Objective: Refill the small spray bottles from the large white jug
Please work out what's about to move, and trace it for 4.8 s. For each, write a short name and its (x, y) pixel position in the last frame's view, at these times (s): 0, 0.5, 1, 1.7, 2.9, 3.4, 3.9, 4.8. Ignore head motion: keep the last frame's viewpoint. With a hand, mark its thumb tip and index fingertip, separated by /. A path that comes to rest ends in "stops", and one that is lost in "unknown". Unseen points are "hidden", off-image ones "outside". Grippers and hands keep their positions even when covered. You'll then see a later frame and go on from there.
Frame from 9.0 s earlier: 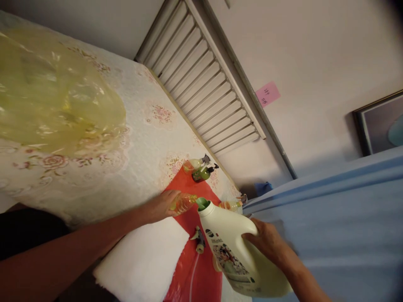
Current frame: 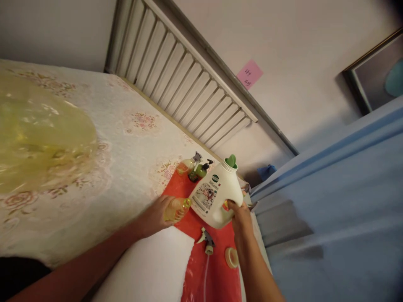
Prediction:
small clear yellow bottle: (176, 210) (175, 210) (175, 209) (177, 207) (230, 211) (225, 191) stops
left hand: (176, 220)/(179, 202) (170, 222)/(177, 199) (162, 234)/(167, 222) (160, 239)/(164, 229) (161, 239)/(163, 227) (153, 242)/(159, 228) (160, 240)/(164, 228) (161, 238)/(164, 227)

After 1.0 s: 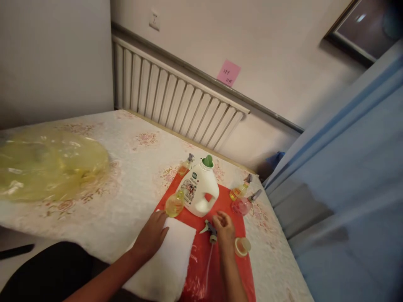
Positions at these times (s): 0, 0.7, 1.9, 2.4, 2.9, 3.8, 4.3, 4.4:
small clear yellow bottle: (174, 205) (176, 202) (231, 202) (226, 185) stops
grey and yellow spray head with tube: (210, 231) (210, 231) (210, 231) (210, 231) (210, 231) (211, 232) (255, 192) (259, 182)
left hand: (165, 225)/(169, 216) (164, 230)/(168, 222) (166, 231)/(168, 221) (161, 234)/(165, 222) (165, 231)/(168, 222) stops
right hand: (215, 215)/(217, 212) (170, 206)/(183, 191) (230, 199)/(239, 197) (226, 182)/(231, 182) unknown

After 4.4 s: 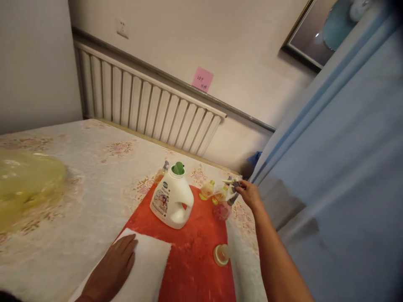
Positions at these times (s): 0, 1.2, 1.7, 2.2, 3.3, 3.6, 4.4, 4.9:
grey and yellow spray head with tube: (234, 185) (224, 172) (215, 177) (213, 178) stops
right hand: (237, 187)/(235, 186) (227, 171)/(226, 171) (216, 177)/(215, 177) (215, 178)/(213, 177) (207, 179)/(204, 174) (190, 183)/(188, 178) unknown

